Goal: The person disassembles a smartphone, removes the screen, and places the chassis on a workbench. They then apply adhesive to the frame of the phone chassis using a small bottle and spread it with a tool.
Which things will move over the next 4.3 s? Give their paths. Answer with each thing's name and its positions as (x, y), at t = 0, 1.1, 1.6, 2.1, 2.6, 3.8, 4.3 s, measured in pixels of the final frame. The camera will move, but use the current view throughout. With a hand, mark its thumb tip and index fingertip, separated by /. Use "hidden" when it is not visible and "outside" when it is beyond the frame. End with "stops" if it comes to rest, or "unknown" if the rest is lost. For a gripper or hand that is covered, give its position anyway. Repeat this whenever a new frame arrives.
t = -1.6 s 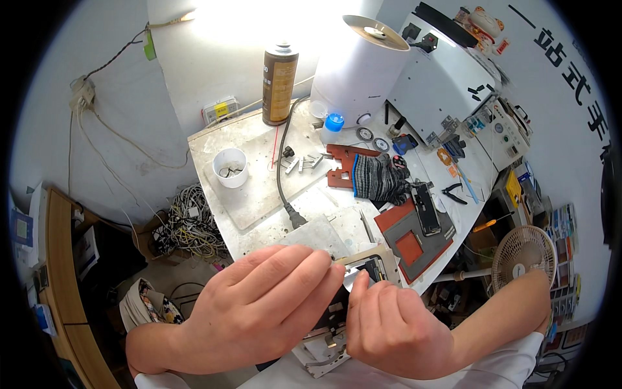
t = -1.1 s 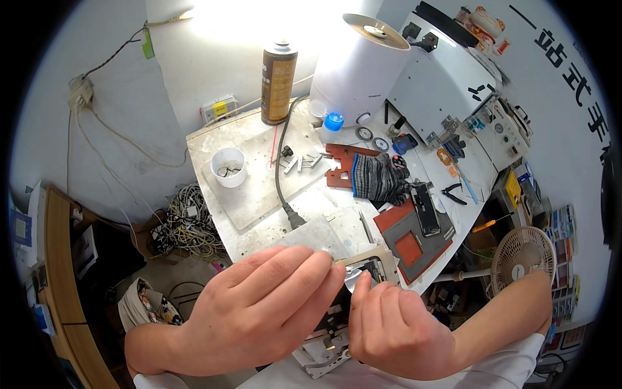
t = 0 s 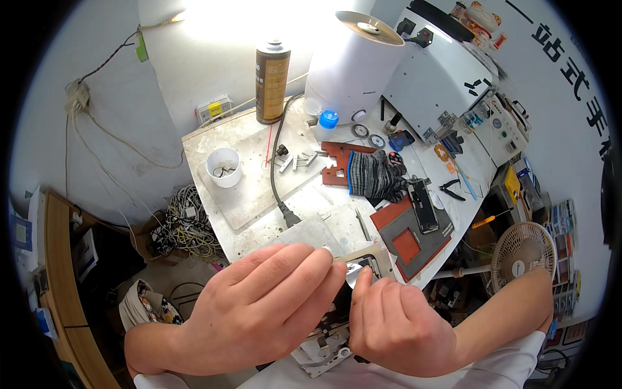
small translucent squeeze bottle: (350, 268) (193, 278) (160, 249) (170, 167) (220, 192) (235, 195) (235, 195)
blue-handled metal pry blade: (354, 279) (354, 272) (355, 272) (456, 243) (438, 231) (395, 240) (395, 242)
black phone screen assembly: (342, 296) (342, 296) (342, 296) (342, 296) (342, 296) (329, 301) (326, 298)
beige rotating holder plate: (373, 252) (373, 252) (373, 252) (373, 252) (373, 252) (314, 298) (316, 298)
left hand: (307, 302)/(338, 267) (224, 285)/(190, 226) (172, 250)/(153, 225) (180, 170)/(169, 155) (218, 199)/(212, 173) (194, 312)/(188, 298) (196, 315)/(187, 301)
right hand: (378, 291)/(374, 274) (378, 291)/(372, 272) (382, 290)/(375, 268) (462, 253)/(466, 233) (441, 242)/(435, 229) (390, 250)/(397, 232) (389, 250)/(396, 231)

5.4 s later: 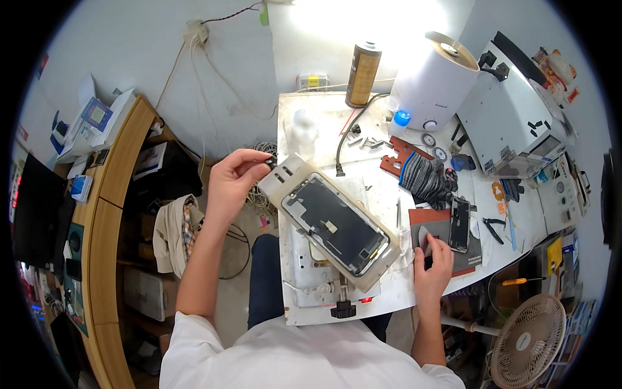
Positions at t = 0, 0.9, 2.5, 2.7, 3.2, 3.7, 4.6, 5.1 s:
small translucent squeeze bottle: (304, 137) (304, 137) (304, 137) (304, 137) (304, 137) (304, 137) (355, 142) (329, 179)
left hand: (265, 167)/(268, 156) (226, 166)/(229, 152) (290, 186)/(278, 187) (294, 182)/(281, 185) (292, 182)/(276, 184) (285, 191)/(272, 191) (291, 191)/(271, 193) (289, 194)/(271, 196)
right hand: (420, 252)/(430, 238) (320, 177)/(330, 173) (325, 173)/(324, 171) (323, 174)/(319, 172) (319, 175)/(316, 173) (333, 122)/(330, 111) (361, 159)/(343, 128) (354, 181)/(328, 164)

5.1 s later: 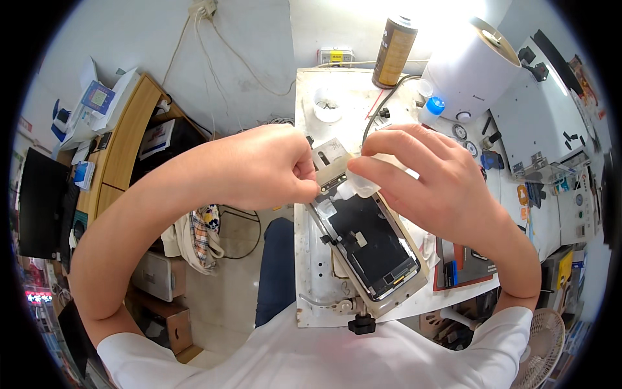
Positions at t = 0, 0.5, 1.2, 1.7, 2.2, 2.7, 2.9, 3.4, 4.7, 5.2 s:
small translucent squeeze bottle: (362, 182) (351, 188) (362, 181) (385, 161) (385, 163) (393, 168) (393, 169) (395, 177) (401, 198) (369, 202)
left hand: (310, 194)/(288, 194) (309, 193)/(288, 194) (308, 194)/(286, 195) (316, 190)/(297, 191) (323, 183)/(303, 184) (321, 183)/(309, 184) (321, 183)/(308, 184) (327, 177)/(312, 180) (327, 177)/(314, 178) (311, 192)/(288, 191)
right hand: (388, 183)/(362, 163) (376, 193)/(349, 172) (386, 185)/(357, 165) (407, 170)/(381, 144) (407, 173)/(378, 146) (412, 181)/(388, 151) (412, 180)/(390, 154) (413, 192)/(391, 159) (409, 214)/(403, 182) (389, 218)/(370, 181)

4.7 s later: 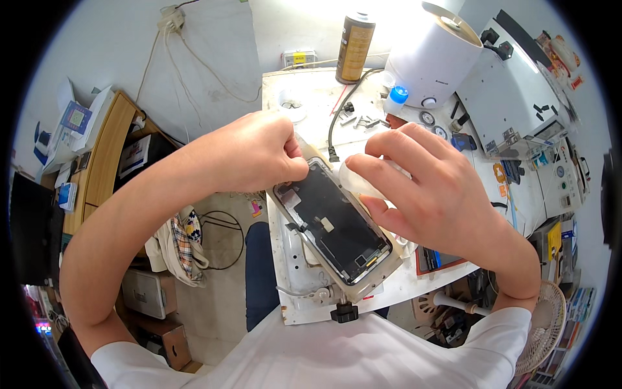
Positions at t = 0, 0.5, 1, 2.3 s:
small translucent squeeze bottle: (361, 180) (330, 186) (326, 189) (322, 106)
left hand: (292, 170)/(280, 174) (278, 187)/(256, 189) (275, 190)/(256, 191) (272, 187)/(256, 192)
right hand: (375, 197)/(362, 164) (354, 202)/(328, 167) (358, 202)/(330, 178) (319, 117)/(325, 90)

